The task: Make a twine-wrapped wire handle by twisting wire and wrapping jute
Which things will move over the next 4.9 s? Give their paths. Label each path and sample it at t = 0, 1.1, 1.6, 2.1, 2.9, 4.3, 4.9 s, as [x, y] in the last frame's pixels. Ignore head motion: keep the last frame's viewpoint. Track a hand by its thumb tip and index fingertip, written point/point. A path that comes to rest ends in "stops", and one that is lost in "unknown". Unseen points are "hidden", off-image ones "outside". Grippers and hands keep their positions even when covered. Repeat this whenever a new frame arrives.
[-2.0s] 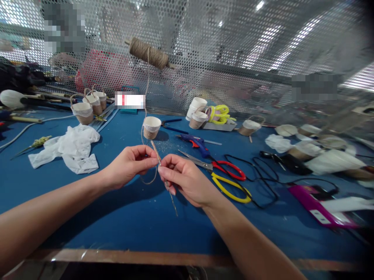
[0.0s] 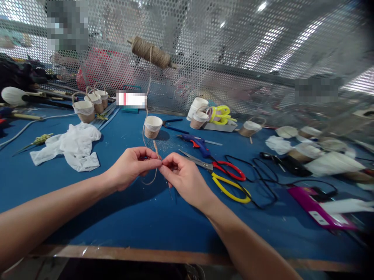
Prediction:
right hand: [158, 166]/[163, 169] [155, 169]/[161, 173] [158, 165]/[163, 168] [158, 166]/[163, 168] [158, 165]/[163, 168] [155, 170]/[157, 176] [158, 169]/[157, 173]

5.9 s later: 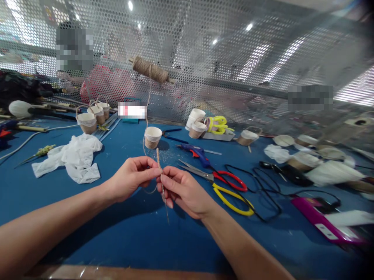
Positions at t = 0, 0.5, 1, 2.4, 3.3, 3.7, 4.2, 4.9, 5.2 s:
twisted wire partly wrapped in jute: [162, 185] [164, 182] [163, 180] [159, 196] [160, 199] [159, 196] stops
left hand: [163, 170]/[157, 174] [163, 170]/[158, 171] [163, 168]/[158, 174] [167, 182]/[159, 189] [165, 185]/[160, 190] [165, 182]/[157, 189] [168, 186]/[160, 191] stops
right hand: [159, 178]/[162, 182] [159, 175]/[164, 179] [158, 178]/[161, 180] [162, 171]/[166, 179] [162, 174]/[165, 182] [162, 170]/[166, 180] [161, 174]/[164, 181] stops

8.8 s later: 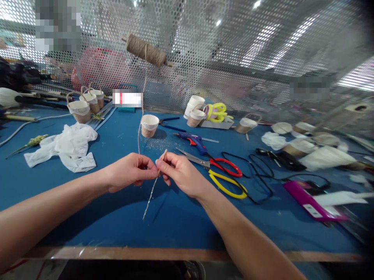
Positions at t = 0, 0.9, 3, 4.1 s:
twisted wire partly wrapped in jute: [155, 183] [155, 182] [153, 171] [151, 174]
left hand: [162, 173]/[155, 178] [162, 173]/[154, 177] [156, 163]/[149, 166] [157, 164]/[148, 170]
right hand: [155, 160]/[160, 169] [155, 161]/[160, 169] [178, 157]/[165, 162] [152, 153]/[155, 162]

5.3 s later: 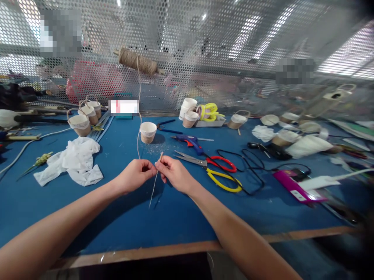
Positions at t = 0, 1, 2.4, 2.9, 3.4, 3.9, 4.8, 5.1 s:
left hand: [158, 170]/[152, 176] [158, 172]/[152, 176] [160, 174]/[152, 177] [159, 176]/[154, 178] stops

